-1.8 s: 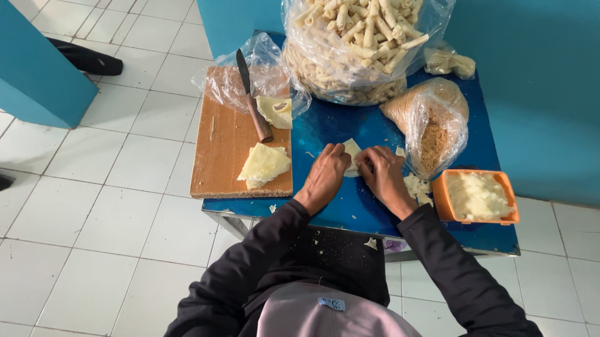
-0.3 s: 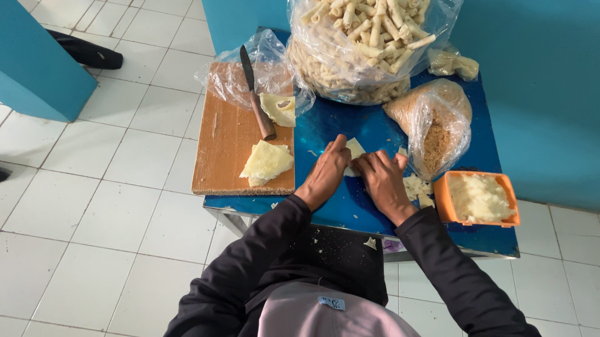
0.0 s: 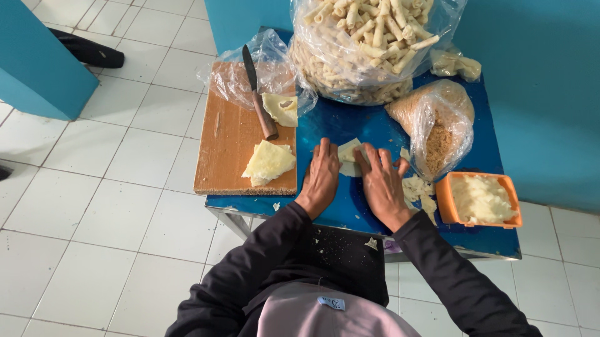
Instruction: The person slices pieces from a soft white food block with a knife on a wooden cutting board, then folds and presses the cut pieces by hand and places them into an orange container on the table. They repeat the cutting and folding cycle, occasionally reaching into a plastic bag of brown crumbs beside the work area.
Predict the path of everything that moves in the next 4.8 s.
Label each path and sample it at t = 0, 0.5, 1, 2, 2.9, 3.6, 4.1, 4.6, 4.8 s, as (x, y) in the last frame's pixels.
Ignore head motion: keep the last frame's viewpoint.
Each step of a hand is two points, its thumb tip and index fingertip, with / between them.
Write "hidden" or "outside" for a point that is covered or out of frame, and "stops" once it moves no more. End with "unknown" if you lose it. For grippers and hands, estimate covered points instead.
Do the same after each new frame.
thin pale pastry wrapper: (354, 154) (353, 148) (443, 56) hidden hidden hidden hidden hidden hidden
thin pale pastry wrapper: (349, 168) (349, 168) (349, 168) (349, 168) (356, 160) stops
left hand: (333, 165)/(334, 157) (337, 163)/(333, 157) (333, 162)/(335, 157) (337, 161)/(338, 148) (345, 174)/(347, 154) (342, 166)/(348, 155) (344, 170)/(349, 161) (347, 164)/(348, 161) (339, 159)/(347, 156)
right hand: (368, 170)/(357, 150) (354, 152)/(348, 123) (440, 55)/(451, 37) (440, 143)/(434, 147) (383, 190)/(362, 157) (374, 170)/(378, 165) (367, 176)/(361, 164) (365, 159)/(366, 157) (360, 158)/(361, 155)

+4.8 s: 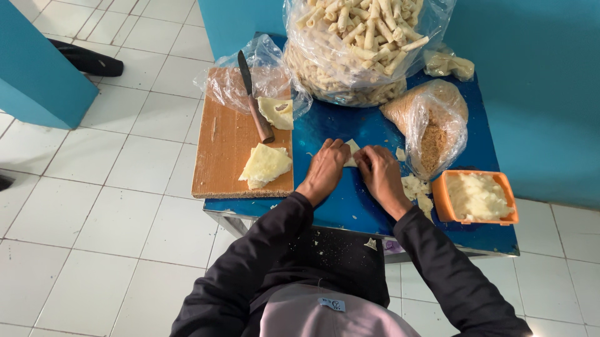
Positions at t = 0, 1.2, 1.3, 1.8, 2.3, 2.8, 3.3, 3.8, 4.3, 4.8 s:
thin pale pastry wrapper: (352, 158) (351, 156) (351, 156) (349, 157) (349, 155) (350, 157) (351, 158) (353, 161) (343, 186) (342, 187)
left hand: (336, 161)/(344, 157) (342, 153)/(342, 154) (340, 155)/(341, 155) (336, 159)/(345, 150) (336, 170)/(352, 155) (330, 179)/(346, 160) (331, 178)/(346, 161) (328, 182)/(345, 162) (338, 191)/(341, 182) (337, 193)/(340, 181)
right hand: (357, 159)/(358, 156) (354, 162)/(354, 156) (354, 161)/(355, 155) (354, 160)/(353, 155) (357, 155)/(356, 153) (354, 157)/(355, 154) (350, 154)/(354, 151) (351, 158)/(352, 154) (350, 191)/(350, 186) (350, 191)/(351, 187)

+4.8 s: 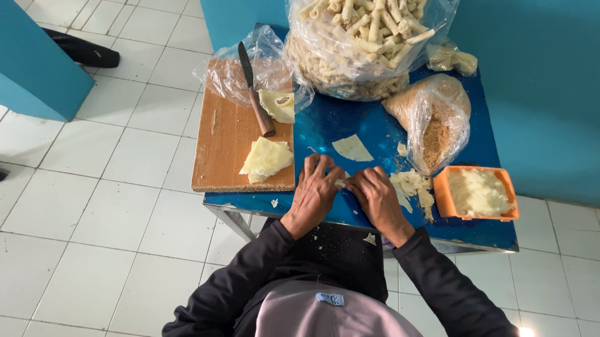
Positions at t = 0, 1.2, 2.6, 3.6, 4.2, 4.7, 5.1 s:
thin pale pastry wrapper: (342, 182) (367, 154) hidden hidden hidden hidden hidden
thin pale pastry wrapper: (352, 149) (352, 149) (340, 183) (338, 184) (338, 183) stops
left hand: (337, 188)/(341, 176) (344, 141)/(340, 133) (325, 184)/(325, 170) (331, 188)/(331, 176) (335, 192)/(336, 176) (338, 198)/(338, 186) (326, 182)/(333, 175)
right hand: (350, 185)/(351, 181) (373, 159)/(373, 140) (422, 135)/(424, 140) (355, 187)/(357, 176) (354, 188)/(351, 179) (350, 181)/(351, 179) (344, 183)/(340, 176)

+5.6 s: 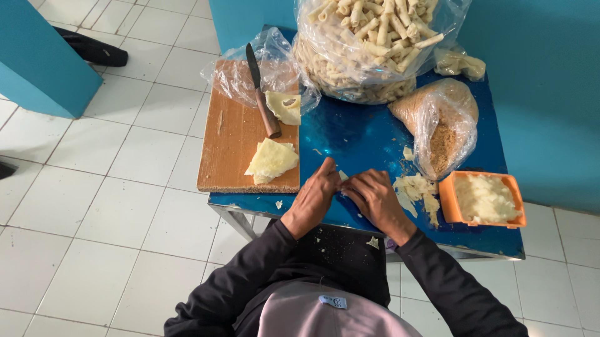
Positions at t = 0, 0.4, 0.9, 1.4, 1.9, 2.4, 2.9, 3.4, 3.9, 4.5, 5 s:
thin pale pastry wrapper: (342, 181) (343, 178) (343, 177) (343, 168) (346, 171) hidden hidden hidden hidden hidden hidden
small stack of pale pastry wrappers: (272, 159) (272, 159) (272, 159) (272, 159) (275, 159) (276, 158) (272, 161) (383, 176) (348, 172) (342, 181) (325, 177)
thin pale pastry wrapper: hidden hidden hidden hidden hidden hidden hidden hidden hidden (368, 169) (356, 153)
left hand: (333, 186)/(334, 185) (332, 183)/(334, 180) (329, 186)/(335, 175) (289, 173)/(277, 161) (269, 165)/(252, 160) (276, 164)/(259, 151) (276, 167)/(269, 142) (295, 175)/(284, 157) (332, 172)/(353, 172) (342, 178)/(346, 171) (316, 178)/(330, 175)
right hand: (344, 193)/(347, 185) (345, 185)/(346, 179) (350, 187)/(345, 174) (360, 176)/(345, 157) (349, 176)/(343, 145) (350, 85)/(349, 85) (283, 165)/(284, 154) (383, 183)/(390, 164) (351, 179)/(361, 164) (383, 164)/(378, 165) (358, 164)/(354, 158)

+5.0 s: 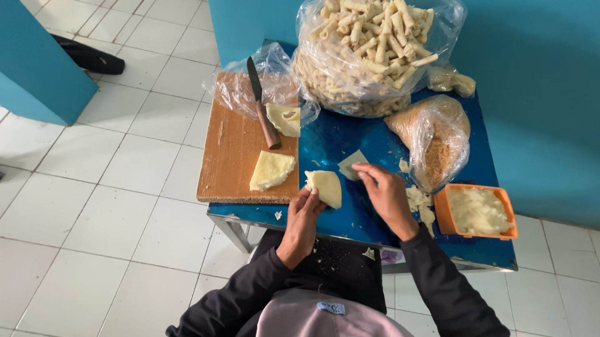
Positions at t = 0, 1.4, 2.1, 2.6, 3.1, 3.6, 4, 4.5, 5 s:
small stack of pale pastry wrappers: (324, 188) (345, 196) (333, 203) (334, 201) (341, 203) (341, 204) (334, 212) stops
thin pale pastry wrapper: hidden (355, 196) (350, 172) (354, 169) stops
thin pale pastry wrapper: hidden hidden hidden hidden hidden hidden (338, 207) (343, 200) (375, 161)
left hand: (314, 189)/(328, 185) (341, 193)/(343, 196) (329, 198)/(330, 199) (331, 197)/(332, 196) (340, 195)/(337, 198) (340, 199)/(337, 196) (334, 207)/(333, 203) (342, 200)/(333, 204) (331, 205)/(338, 200)
right hand: (355, 175)/(351, 169) (360, 194)/(357, 194) (358, 183)/(355, 177) (352, 187)/(352, 176) (367, 186)/(365, 187) (376, 180)/(373, 178) (357, 185)/(356, 180) (356, 200)/(352, 189) (377, 170)/(377, 170)

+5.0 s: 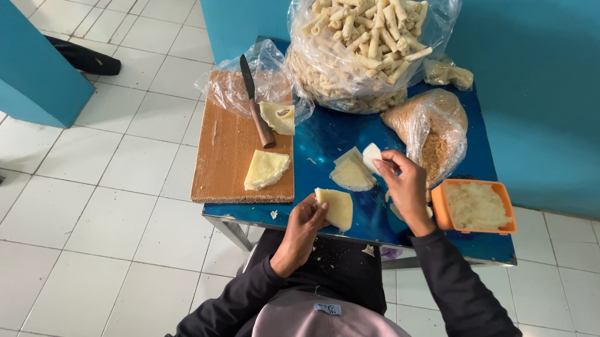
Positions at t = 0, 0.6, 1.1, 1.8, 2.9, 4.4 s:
small stack of pale pastry wrappers: (335, 208) (332, 206) (338, 200) (338, 206) (330, 214) (268, 169)
thin pale pastry wrapper: (372, 157) (354, 179) stops
thin pale pastry wrapper: hidden hidden hidden (345, 209) (354, 187) (354, 192)
thin pale pastry wrapper: hidden hidden hidden hidden (332, 211) (350, 202)
left hand: (327, 202)/(335, 197) (320, 204)/(323, 202) (327, 202)/(332, 197) (339, 206)/(337, 205) (325, 210)/(318, 215) (256, 170)/(250, 154)
right hand: (374, 167)/(375, 166) (354, 195)/(349, 183) (338, 214)/(340, 201) (353, 205)/(348, 204) (359, 205)/(354, 198) (363, 216)/(362, 204)

